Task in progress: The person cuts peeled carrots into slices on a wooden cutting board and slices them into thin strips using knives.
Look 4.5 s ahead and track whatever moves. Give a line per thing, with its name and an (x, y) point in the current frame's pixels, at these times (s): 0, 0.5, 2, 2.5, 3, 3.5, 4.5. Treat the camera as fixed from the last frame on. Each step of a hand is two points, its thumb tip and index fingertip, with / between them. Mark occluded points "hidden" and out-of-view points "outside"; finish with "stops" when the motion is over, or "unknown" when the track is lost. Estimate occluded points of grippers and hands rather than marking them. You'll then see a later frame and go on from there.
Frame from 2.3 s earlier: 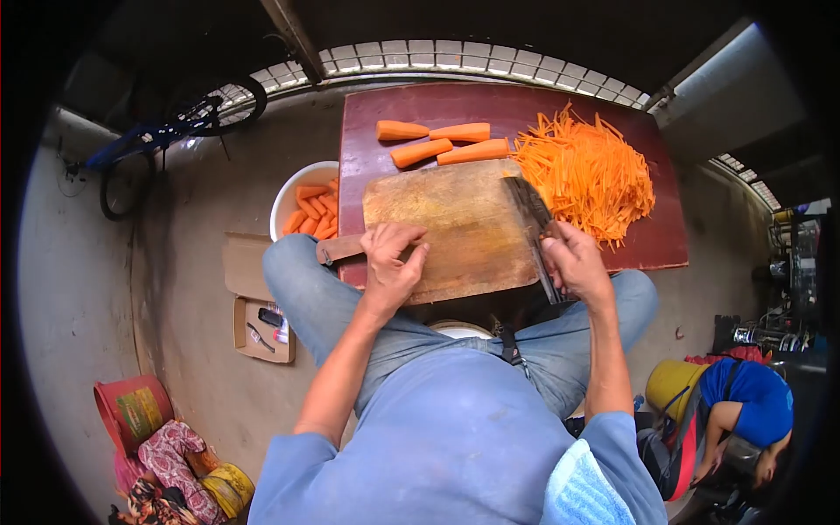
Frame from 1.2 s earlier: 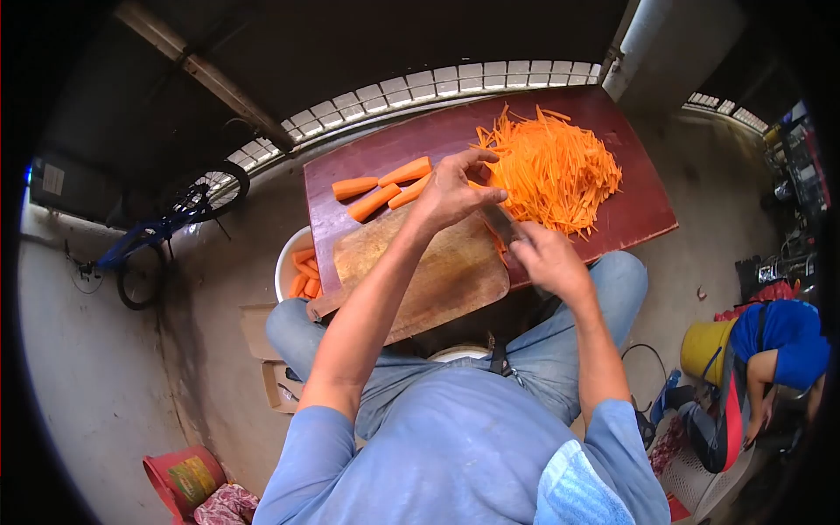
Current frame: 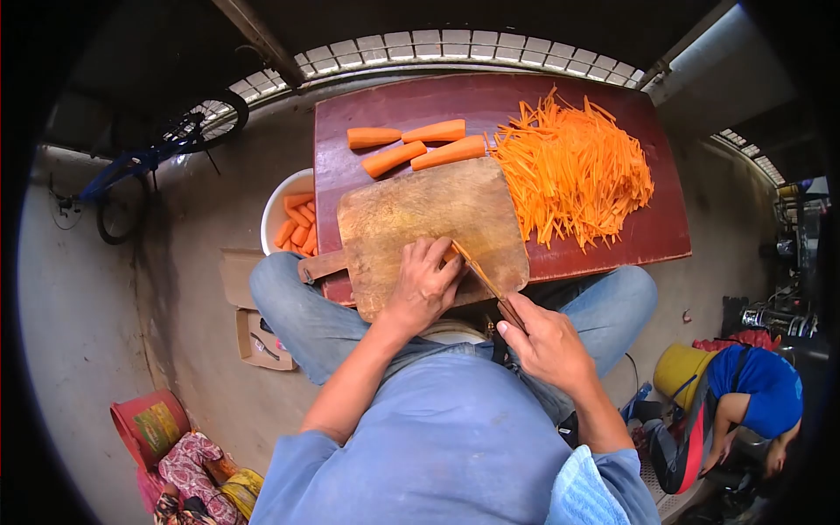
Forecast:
cleaver with wooden handle: (486, 281) (472, 269) (463, 265) (450, 253) (457, 264) (446, 251) (453, 257)
left hand: (455, 275)/(461, 257) (443, 277)/(455, 256) (440, 278)/(449, 256) (438, 278)/(448, 259) (437, 277)/(446, 258) (437, 274)/(445, 257) (429, 261)/(429, 258)
right hand: (501, 328)/(505, 298) (487, 302)/(489, 285) (476, 300)/(480, 286) (468, 288)/(472, 272) (476, 302)/(479, 287) (464, 286)/(468, 273) (471, 298)/(474, 282)

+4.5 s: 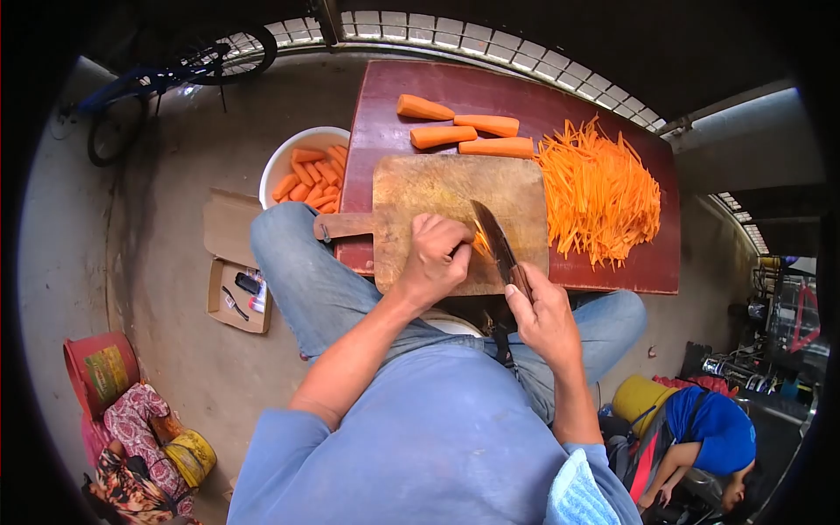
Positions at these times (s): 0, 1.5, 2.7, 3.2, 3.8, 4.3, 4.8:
cleaver with wooden handle: (499, 245) (617, 267) (593, 247) (573, 256) (524, 266) (525, 266) (499, 255)
peeled carrot piece: (424, 108) (424, 108) (420, 99) (472, 212) (471, 228) (459, 222) (466, 240)
small bunch of thin carrot strips: (480, 244) (580, 248) hidden hidden hidden hidden hidden
left hand: (465, 244)/(468, 242) (605, 224)/(615, 201) (414, 106)/(408, 89) (462, 226)/(470, 202) (469, 249)/(461, 209) (424, 230)/(449, 204) (458, 247)/(457, 214)
right hand: (509, 288)/(512, 274) (605, 287)/(613, 264) (604, 274)/(597, 262) (589, 291)/(578, 272) (543, 296)/(531, 279) (537, 295)/(531, 281) (512, 302)/(513, 272)

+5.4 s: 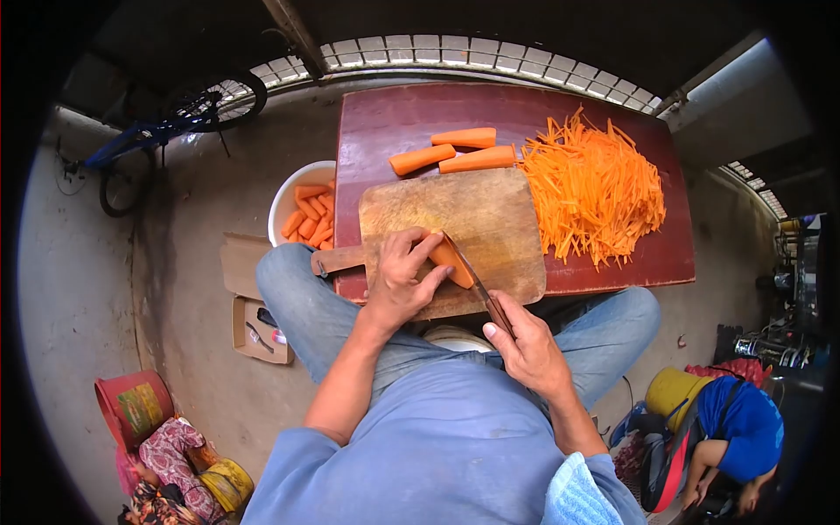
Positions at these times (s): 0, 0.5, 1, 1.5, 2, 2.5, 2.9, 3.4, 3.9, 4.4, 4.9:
cleaver with wooden handle: (476, 282) (480, 294) (479, 291) (487, 287) (495, 281) (504, 286) (496, 300) (506, 293) (478, 286) (481, 271) (471, 261)
peeled carrot piece: (451, 262) (452, 261) (446, 257) (427, 259) (434, 257) (449, 260) (443, 255) (462, 245) (439, 255) (445, 248) (443, 245)
left hand: (444, 270)/(440, 237) (444, 272)/(439, 243) (447, 271)/(433, 230) (443, 274)/(431, 230) (447, 278)/(439, 224) (452, 276)/(451, 241) (445, 275)/(460, 240) (443, 256)/(446, 222) (438, 270)/(428, 237) (437, 262)/(429, 235) (438, 260)/(430, 231)
right hand: (487, 328)/(493, 292) (487, 336)/(494, 299) (485, 335)/(492, 298) (499, 319)/(497, 305) (506, 314)/(502, 298) (512, 323)/(512, 302) (507, 330)/(503, 315) (512, 327)/(507, 306) (491, 328)/(490, 295) (502, 321)/(499, 294) (493, 303)/(490, 290)

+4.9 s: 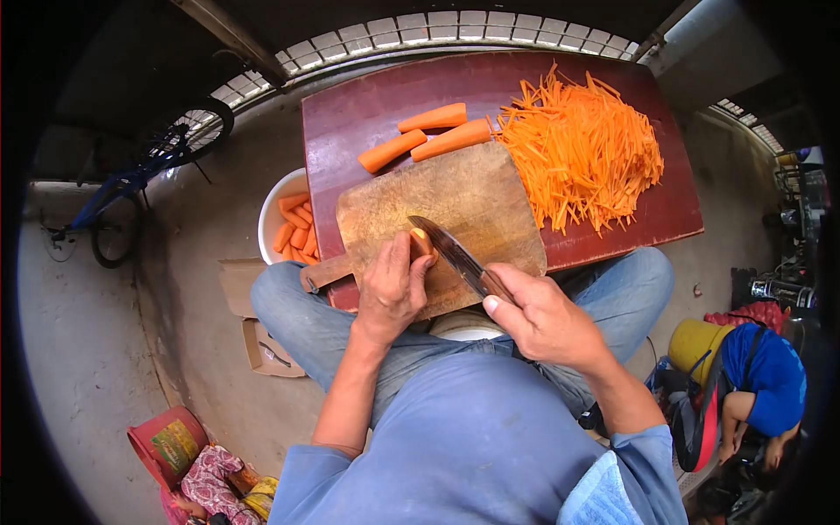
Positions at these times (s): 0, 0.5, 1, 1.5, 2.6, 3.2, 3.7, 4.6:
cleaver with wooden handle: (455, 257) (453, 274) (451, 265) (444, 257) (446, 267) (450, 279) (439, 255) (451, 283)
peeled carrot piece: (423, 245) (411, 251) (414, 253) (418, 253) (419, 253) (408, 257) stops
left hand: (425, 257)/(409, 229) (419, 265)/(399, 239) (414, 265)/(394, 240) (419, 263)/(404, 240) (418, 265)/(404, 240) (417, 272)/(399, 246) stops
right hand: (487, 300)/(482, 285) (468, 314)/(472, 298) (482, 311)/(473, 294) (479, 310)/(468, 281) (477, 319)/(478, 295) (472, 320)/(480, 306) (472, 311)/(468, 287) (463, 312)/(470, 299)

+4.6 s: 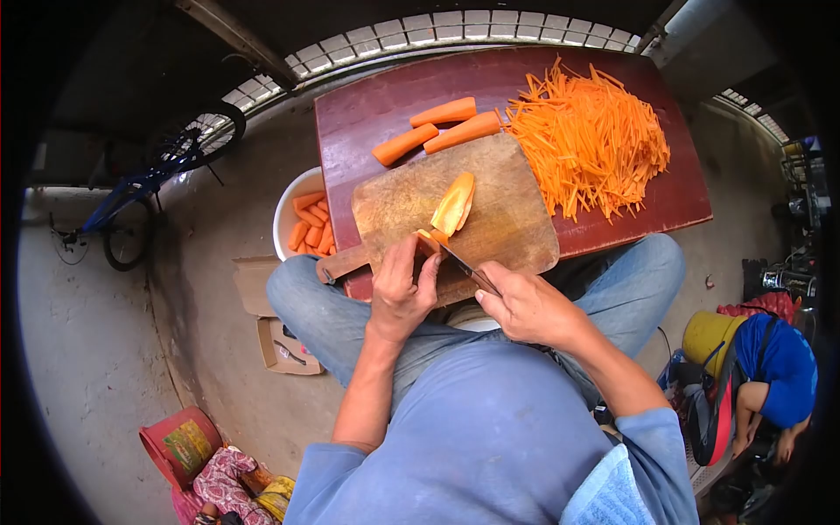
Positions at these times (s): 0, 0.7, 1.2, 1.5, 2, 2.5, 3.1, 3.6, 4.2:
cleaver with wooden handle: (466, 268) (469, 246) (450, 267) (448, 272) (461, 270) (452, 275) (447, 277) (438, 279) (456, 264)
peeled carrot piece: (428, 243) (426, 253) (417, 248) (420, 252) (423, 249) (421, 257) (421, 259) (406, 258) (420, 243)
left hand: (432, 259)/(418, 233) (429, 262)/(411, 235) (421, 264)/(399, 236) (420, 261)/(398, 237) (429, 264)/(408, 237) (425, 269)/(400, 245) (419, 271)/(397, 246) (413, 270)/(390, 245) (431, 253)/(411, 228)
right hand: (479, 296)/(485, 284) (491, 281)/(494, 280) (479, 310)/(483, 297) (476, 318)/(487, 304) (484, 302)/(488, 289) (475, 313)/(485, 299) (476, 323)/(483, 301) (473, 324)/(475, 300) (483, 306)/(491, 293)

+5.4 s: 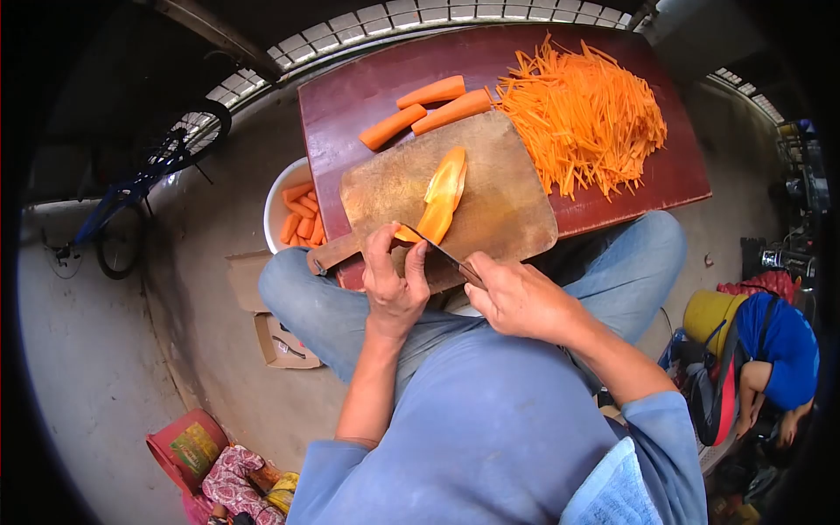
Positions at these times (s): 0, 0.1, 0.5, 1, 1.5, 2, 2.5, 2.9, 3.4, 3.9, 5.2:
cleaver with wooden handle: (445, 256) (446, 247) (511, 215) (506, 210) (506, 204) (529, 227) (529, 245) (522, 244) (528, 240) (531, 216) (535, 243)
peeled carrot piece: (407, 234) (407, 232) (435, 216) (419, 230) (459, 224) (485, 211) (479, 206) (472, 208) (472, 211) (461, 199) (506, 202)
stack of flat carrot slices: (445, 190) (445, 190) (445, 190) (445, 190) (418, 197) (433, 193) stops
left hand: (419, 247)/(395, 225) (418, 245)/(394, 223) (437, 229)/(424, 196) (433, 248)/(403, 210) (465, 244)/(447, 209) (490, 255)/(480, 215) (477, 243)/(479, 218) (487, 250)/(479, 222) (476, 221)/(443, 189) (465, 209)/(448, 188) (504, 215)/(507, 178)
right hand: (469, 288)/(477, 276) (470, 279)/(479, 272) (533, 245)/(534, 253) (513, 243)/(521, 250) (514, 235)/(511, 231) (534, 264)/(533, 257) (537, 272)/(534, 273) (534, 276)/(530, 265) (545, 276)/(536, 264) (546, 263)/(534, 245) (542, 280)/(547, 256)

